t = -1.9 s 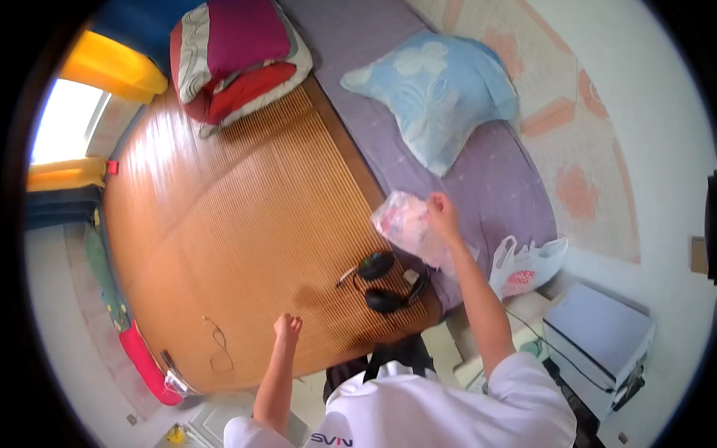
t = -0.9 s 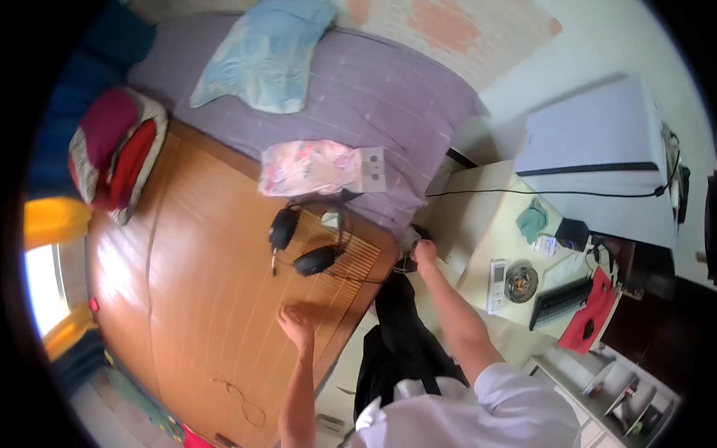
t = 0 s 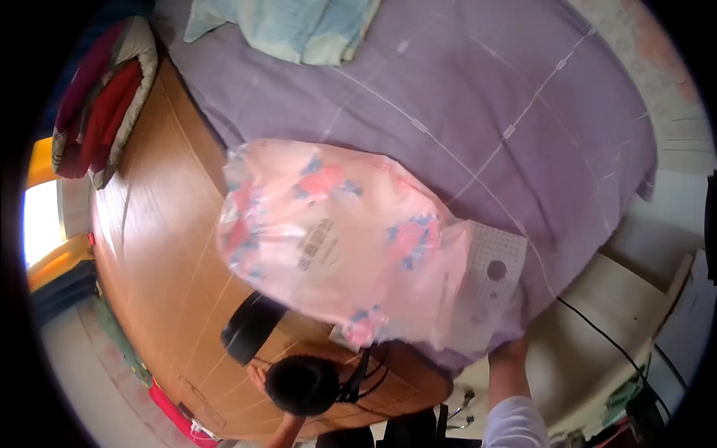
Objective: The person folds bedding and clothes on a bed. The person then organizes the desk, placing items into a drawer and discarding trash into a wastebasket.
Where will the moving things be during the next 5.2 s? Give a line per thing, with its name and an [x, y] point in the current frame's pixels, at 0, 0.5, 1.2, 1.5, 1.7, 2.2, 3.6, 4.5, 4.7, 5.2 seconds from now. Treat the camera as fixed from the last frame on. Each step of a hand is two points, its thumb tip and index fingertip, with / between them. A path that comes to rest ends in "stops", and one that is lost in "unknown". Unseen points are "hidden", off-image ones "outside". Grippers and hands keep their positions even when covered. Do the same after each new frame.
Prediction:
left hand: [295, 377]/[258, 367] [270, 412]/[246, 392] outside outside outside outside outside outside outside outside
right hand: [524, 274]/[520, 271] [668, 316]/[672, 296] [113, 135]/[132, 102] [189, 435]/[187, 426] outside [277, 431]/[277, 424] outside outside outside outside

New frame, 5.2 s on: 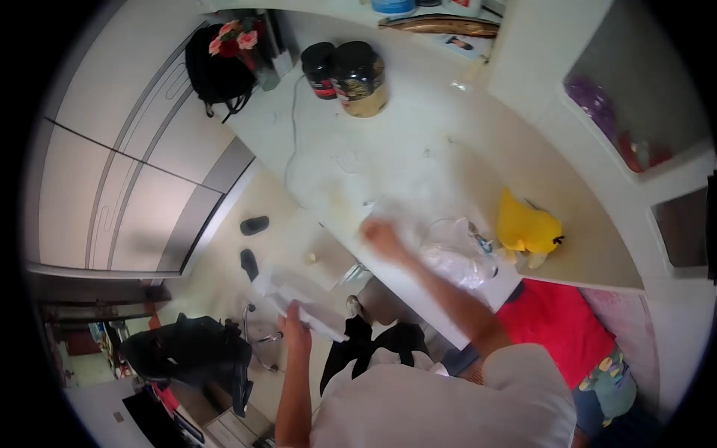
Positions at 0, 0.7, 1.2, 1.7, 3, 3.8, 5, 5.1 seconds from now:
white sheet of paper: [300, 302] [308, 245] [271, 273] [268, 279] [262, 286] [351, 248] [334, 226] [326, 227]
yellow wrapper: [350, 218] [290, 248] [249, 278] [248, 278] [239, 285] hidden hidden hidden
yellow plush duck: [528, 227] [528, 227] [528, 227] [528, 227] [528, 227] [528, 227] [501, 337] [537, 352]
left hand: [292, 304]/[288, 298] [292, 248]/[286, 241] [250, 278]/[247, 275] [249, 278]/[246, 274] [243, 286]/[240, 279] [357, 215]/[373, 218] [339, 211]/[342, 210] [333, 217]/[332, 211]
right hand: [367, 234]/[371, 233] [361, 207]/[358, 203] [431, 148]/[439, 145] [448, 142]/[453, 142] [400, 122]/[406, 122] [348, 232]/[357, 227] [520, 385]/[549, 369] [543, 391]/[568, 380]

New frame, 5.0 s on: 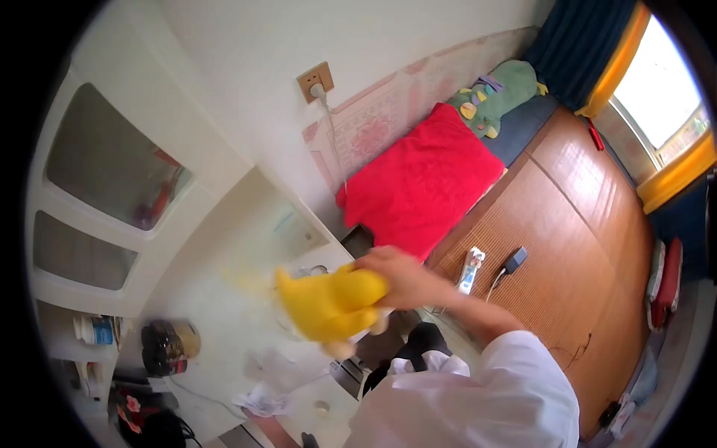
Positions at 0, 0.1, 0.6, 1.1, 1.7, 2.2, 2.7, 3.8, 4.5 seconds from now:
white sheet of paper: [262, 400] [264, 405] [302, 446] [294, 424] [275, 447] outside hidden [311, 423] hidden
yellow plush duck: [330, 305] [377, 247] [386, 149] [386, 158] stops
short white cable with plug: [269, 360] [269, 360] [269, 360] [269, 360] [269, 360] [247, 359] [237, 365] outside [292, 401]
thin white cable: [224, 369] [224, 369] [224, 369] [224, 369] [224, 369] [224, 369] [226, 372] outside [288, 407]
white desk drawer: hidden hidden hidden hidden [281, 398] [281, 398] [281, 398] [291, 412] [285, 419]
left hand: [249, 394]/[252, 390] [255, 399]/[253, 397] [271, 444]/[279, 429] [284, 424]/[283, 414] [270, 444]/[271, 436] outside [298, 423]/[282, 414] [313, 426]/[302, 421] [318, 439]/[305, 430]
right hand: [372, 294]/[353, 264] [414, 245]/[402, 215] [397, 159]/[395, 139] [309, 436]/[285, 425] [269, 444]/[258, 437] [241, 364]/[237, 355] [236, 371]/[241, 367] outside [291, 404]/[291, 400]

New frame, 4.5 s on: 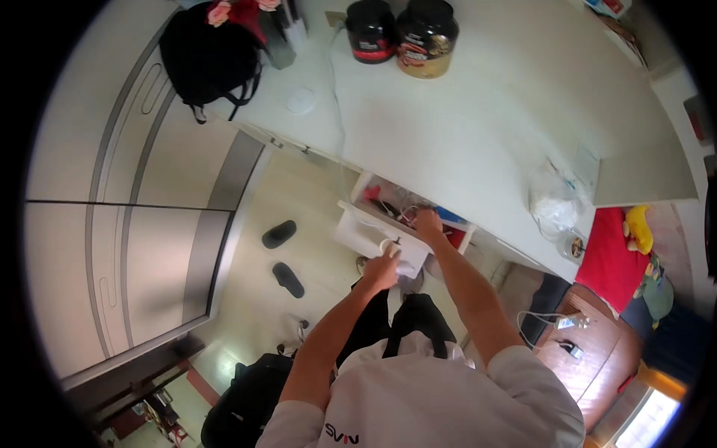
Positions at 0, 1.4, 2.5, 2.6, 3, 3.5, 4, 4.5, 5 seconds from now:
white sheet of paper: hidden [291, 214] [393, 213] [399, 206] [377, 244] [321, 272] [331, 264] [318, 274] [305, 292]
white desk drawer: [406, 222] [367, 191] [421, 207] stops
round translucent lid: [300, 101] [309, 134] hidden hidden hidden hidden hidden hidden hidden
small blue-handled scissors: [567, 183] [567, 183] [567, 183] [567, 183] [567, 183] [570, 172] [635, 95] [648, 38] hidden
left hand: [394, 272]/[398, 251] [285, 228]/[288, 219] [390, 222]/[393, 202] [395, 216]/[398, 196] [374, 252]/[378, 233] [329, 284]/[323, 269] [335, 274]/[334, 261] [324, 285]/[324, 271] [308, 301]/[308, 289]
right hand: [419, 218]/[419, 215] [310, 130]/[322, 135] [450, 220]/[446, 222] [455, 214]/[450, 215] [562, 192]/[560, 190] [569, 171]/[572, 169] [642, 84]/[637, 93] unknown

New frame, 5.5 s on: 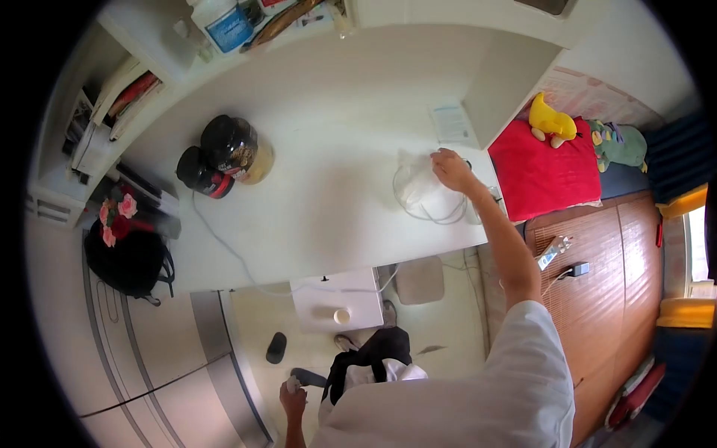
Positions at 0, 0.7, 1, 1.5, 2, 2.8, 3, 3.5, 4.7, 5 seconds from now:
white sheet of paper: [292, 384] [334, 335] [341, 295] [337, 298] [341, 315] [340, 319] [341, 319] [340, 318] [337, 313] [334, 297]
white desk drawer: [325, 278] [325, 278] [323, 277] [326, 278] [326, 289] [330, 296] [329, 297] [330, 297] [324, 294] [324, 284]
clear plastic bag with white contents: [420, 185] [388, 192] [384, 190] [360, 182] [310, 291] [324, 285] [324, 285] [324, 285] [324, 285] hidden
black ring band: hidden [459, 166] [459, 166] [459, 166] [459, 166] [456, 164] [458, 162] [431, 177] hidden hidden
left hand: [298, 389]/[293, 381] [336, 340]/[328, 326] [337, 304]/[330, 281] [333, 302]/[328, 288] [334, 319]/[330, 303] [339, 326]/[334, 309] [340, 325]/[334, 309] [340, 323]/[334, 309] [339, 321]/[329, 307] [336, 305]/[327, 293]
right hand: [435, 163]/[435, 163] [403, 188]/[413, 182] [397, 196]/[414, 180] [383, 200]/[393, 190] [343, 294]/[338, 287] [455, 168]/[456, 166] [459, 165]/[461, 162] [400, 199]/[424, 182] [352, 271]/[353, 253] [391, 261]/[397, 233]

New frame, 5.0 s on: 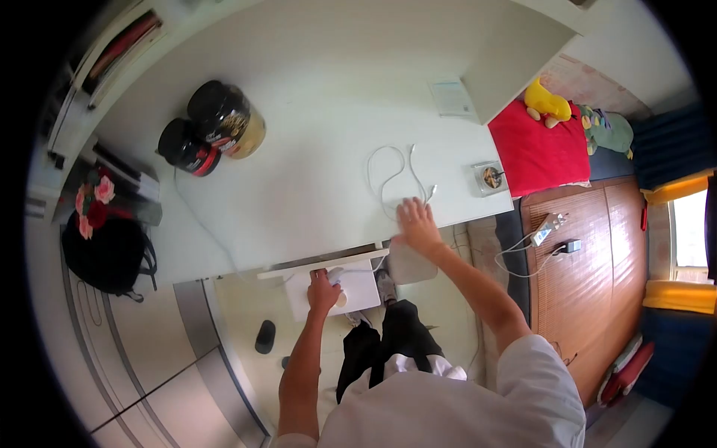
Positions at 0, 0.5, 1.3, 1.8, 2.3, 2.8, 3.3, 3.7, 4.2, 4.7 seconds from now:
white sheet of paper: [334, 277] [372, 277] [458, 311] [489, 402] outside outside [516, 446] [520, 439] outside outside
white desk drawer: [323, 263] [331, 270] [359, 292] hidden hidden hidden hidden hidden hidden hidden
long white charging cable: [398, 179] [413, 214] [477, 258] [497, 396] outside outside outside [478, 442] hidden hidden
left hand: [337, 285]/[326, 273] [375, 281]/[372, 241] [457, 327]/[465, 286] [489, 411]/[496, 403] outside outside outside/[512, 447] [517, 441]/[516, 438] outside outside
right hand: [396, 235]/[403, 205] [429, 231]/[431, 229] [524, 300]/[501, 309] [511, 418]/[510, 410] outside outside outside [482, 443]/[475, 443] outside outside

